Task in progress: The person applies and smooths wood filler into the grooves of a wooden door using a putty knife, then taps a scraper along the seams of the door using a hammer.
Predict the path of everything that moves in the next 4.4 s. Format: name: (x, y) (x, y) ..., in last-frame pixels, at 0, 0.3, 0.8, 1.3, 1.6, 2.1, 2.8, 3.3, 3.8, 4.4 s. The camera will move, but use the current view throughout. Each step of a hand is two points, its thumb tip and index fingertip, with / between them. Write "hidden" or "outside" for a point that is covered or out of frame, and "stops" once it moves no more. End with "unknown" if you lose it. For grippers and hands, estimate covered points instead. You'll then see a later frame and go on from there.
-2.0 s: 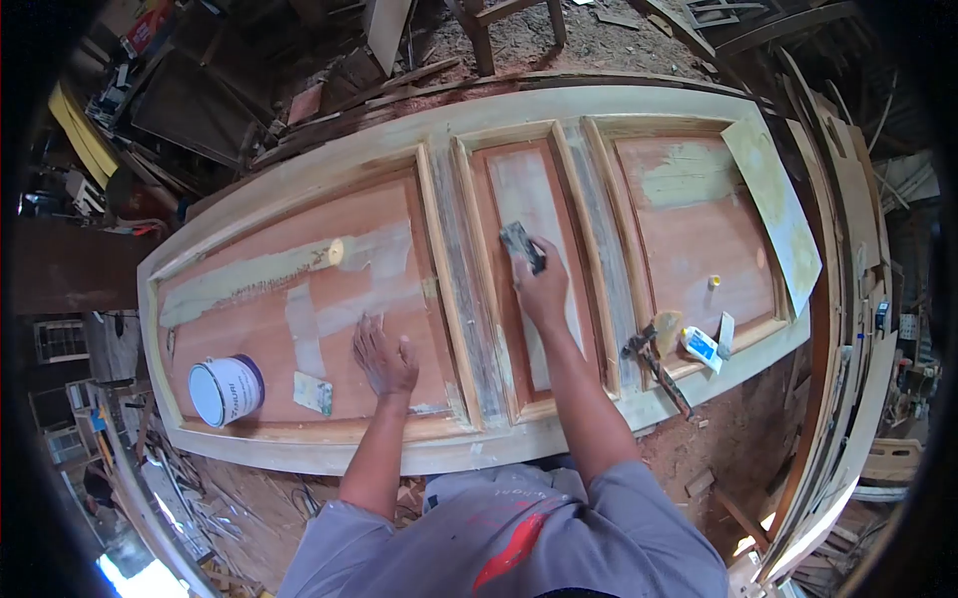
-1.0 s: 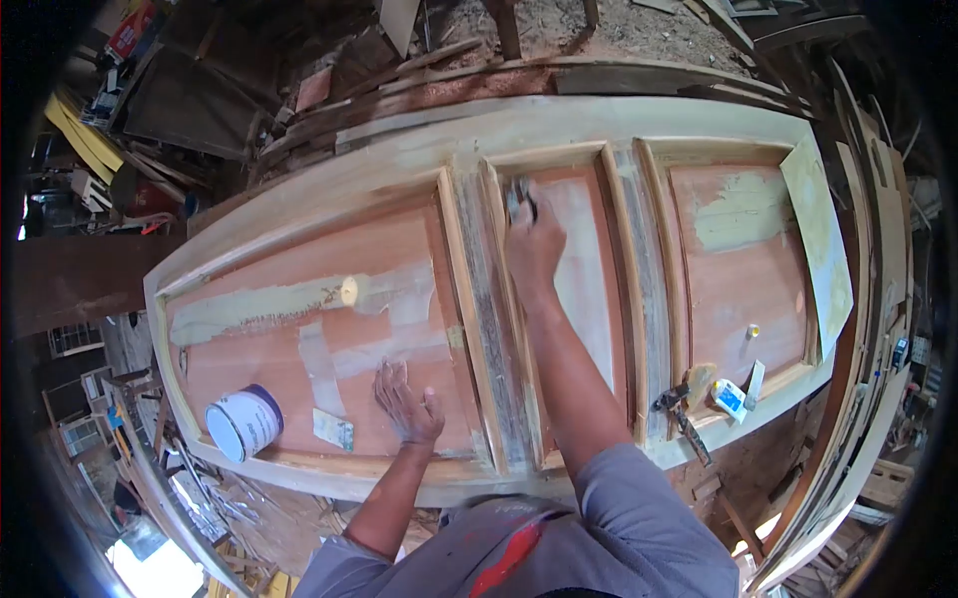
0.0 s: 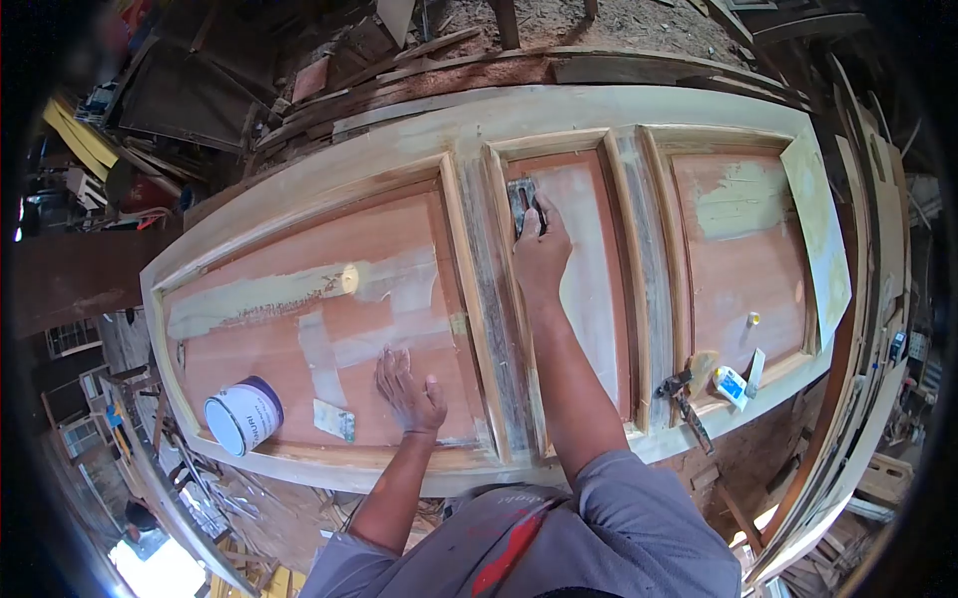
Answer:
black-handled putty knife: (524, 205) (524, 189) (519, 173) (548, 202) (560, 288) (586, 443) (668, 517) (748, 433) (786, 395) (805, 399)
left hand: (431, 376)/(404, 351) (431, 377)/(403, 352) (430, 375)/(403, 352) (428, 377)/(400, 351) (428, 377)/(399, 353) (433, 383)/(402, 361) (515, 467)/(512, 460) (673, 450)/(677, 441) (748, 404)/(752, 397) (805, 367)/(810, 357)
right hand: (534, 209)/(541, 190) (533, 195)/(539, 178) (529, 183)/(533, 164) (558, 205)/(555, 189) (554, 301)/(570, 276) (576, 464)/(599, 427) (670, 523)/(666, 520) (751, 442)/(748, 438) (784, 405)/(786, 401) (799, 404)/(804, 402)

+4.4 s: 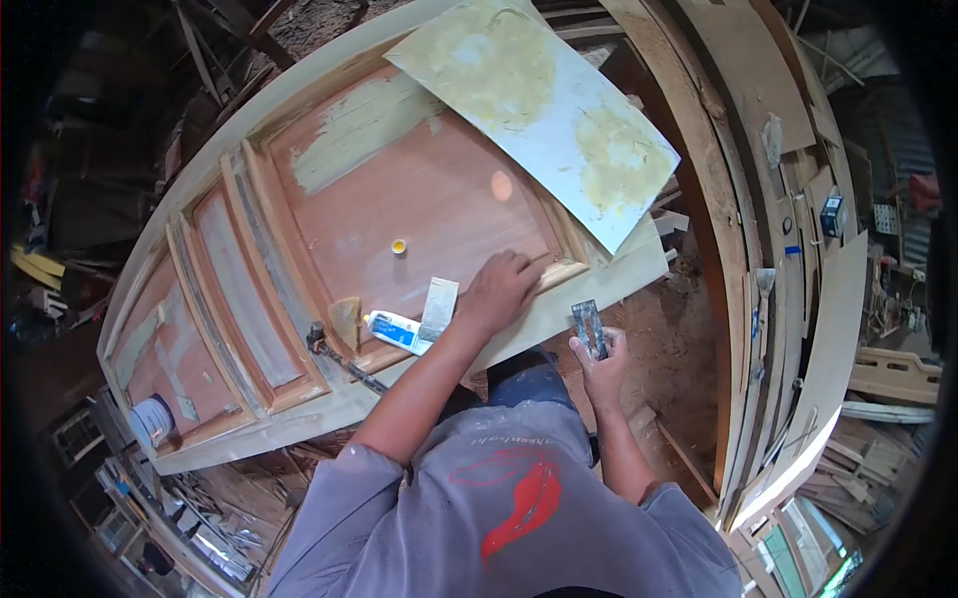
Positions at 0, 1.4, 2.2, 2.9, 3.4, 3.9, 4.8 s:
black-handled putty knife: (590, 329) (606, 326) (548, 233) (534, 233) (537, 231) (532, 233) (639, 244)
left hand: (537, 285)/(543, 268) (556, 266)/(558, 259) (499, 231)/(491, 207) (500, 234)/(489, 206) stops
right hand: (573, 339)/(594, 334) (592, 337)/(611, 329) (559, 218)/(550, 221) (543, 233)/(536, 224) (547, 227)/(541, 221) (535, 231)/(529, 223) (646, 244)/(654, 250)

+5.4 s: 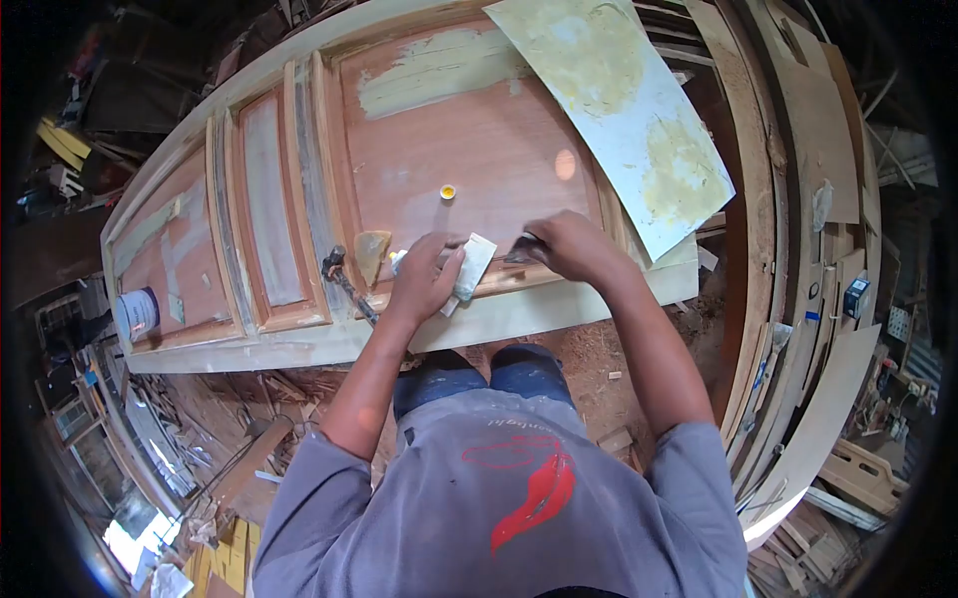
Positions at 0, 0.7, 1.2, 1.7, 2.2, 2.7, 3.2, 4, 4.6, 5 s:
black-handled putty knife: (524, 248) (503, 234) (509, 224) (507, 210) (515, 192) (384, 278) stops
hammer with worn handle: (350, 290) (350, 290) (350, 290) (350, 290) (339, 304) (345, 316) stops
left hand: (461, 253)/(461, 239) (460, 273)/(461, 261) (472, 275)/(464, 250) (461, 297)/(453, 270) (336, 323)/(323, 309) (296, 252)/(292, 241) (284, 215)/(276, 200) stops
right hand: (531, 251)/(536, 246) (500, 233)/(509, 227) (506, 216)/(515, 215) (505, 193)/(508, 195) (530, 189)/(529, 192) (386, 284)/(397, 276) (386, 284)/(398, 291) (389, 274)/(391, 283) (385, 284)/(391, 290) (387, 276)/(392, 285)

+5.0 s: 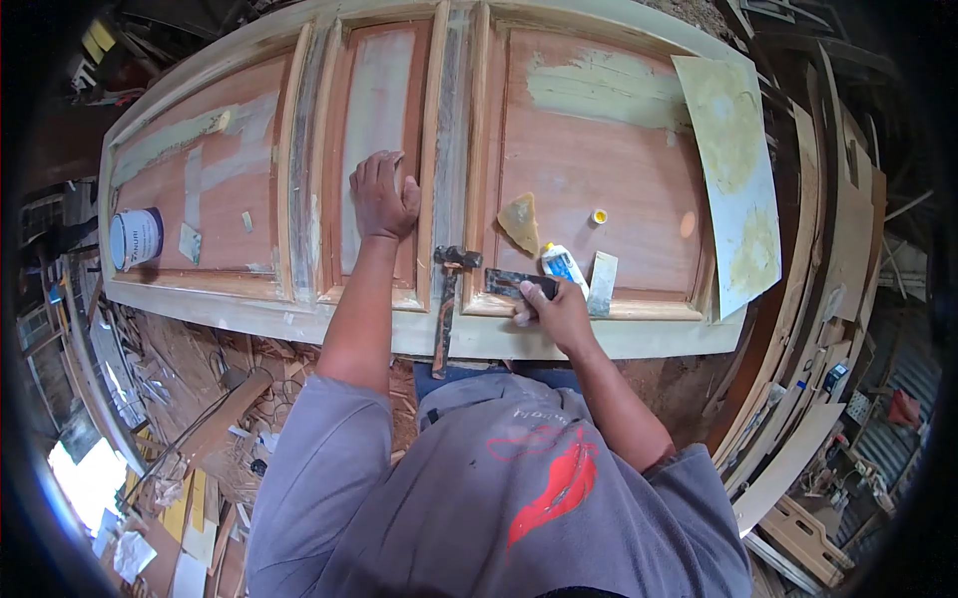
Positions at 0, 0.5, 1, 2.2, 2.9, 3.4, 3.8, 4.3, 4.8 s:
black-handled putty knife: (519, 284) (527, 288) (518, 290) (515, 289) (510, 293) (511, 293) (512, 296) (523, 302) (504, 311)
right hand: (526, 282)/(524, 292) (531, 288)/(529, 294) (522, 289)/(524, 300) (522, 288)/(521, 296) (515, 292)/(514, 305) (515, 292)/(516, 305) (517, 298)/(518, 307) (527, 315)/(523, 302) (537, 319)/(510, 305)

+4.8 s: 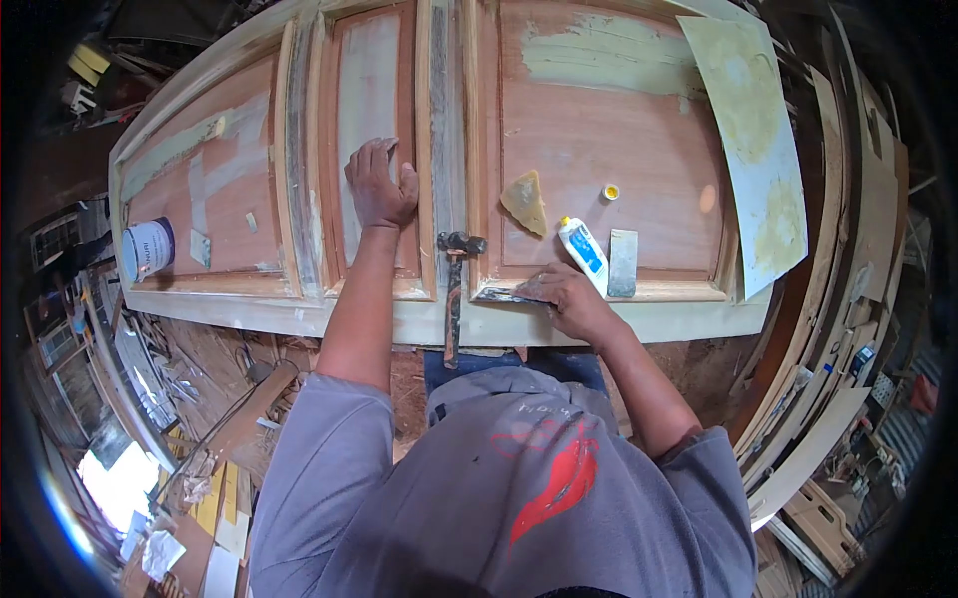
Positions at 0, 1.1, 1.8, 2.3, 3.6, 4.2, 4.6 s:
black-handled putty knife: (512, 298) (514, 281) (507, 307) (573, 365) (408, 337) (425, 227) (407, 227)
left hand: (406, 165)/(396, 139) (406, 166)/(393, 140) (402, 169)/(387, 141) (368, 196)/(366, 186) (414, 350)/(432, 340) (356, 310)/(332, 292) (357, 311)/(334, 295)
right hand: (548, 305)/(518, 292) (534, 292)/(517, 275) (530, 319)/(511, 302) (570, 381)/(573, 364) (426, 354)/(424, 352) (429, 227)/(437, 223) (387, 215)/(398, 207)

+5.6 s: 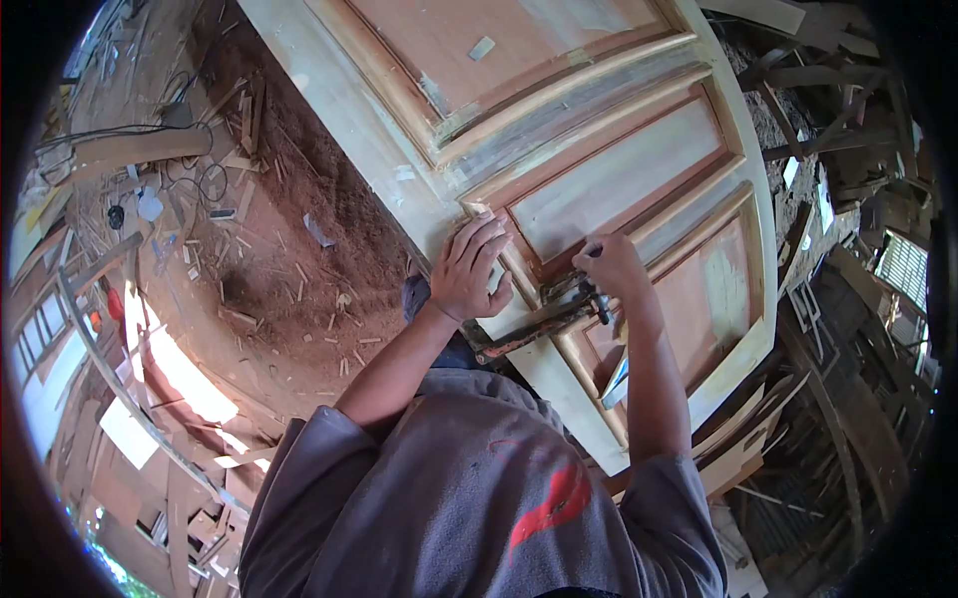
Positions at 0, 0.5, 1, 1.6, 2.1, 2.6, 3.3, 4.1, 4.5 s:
black-handled putty knife: (569, 283) (574, 290) (619, 295) (613, 333) (612, 340) (571, 304) (568, 295) (539, 293) (634, 310)
left hand: (506, 269)/(506, 233) (517, 274)/(512, 236) (515, 290)/(525, 263) (541, 323)/(560, 298) (539, 303)/(555, 283) (518, 309)/(524, 291) (512, 302)/(524, 285) (520, 284)/(543, 285) (524, 286)/(533, 273)
right hand: (579, 255)/(587, 262) (590, 275)/(592, 283) (643, 291)/(636, 296) (634, 338)/(627, 338) (632, 344)/(628, 342) (594, 298)/(590, 298) (587, 306)/(581, 294) (545, 315)/(549, 309) (641, 319)/(643, 308)

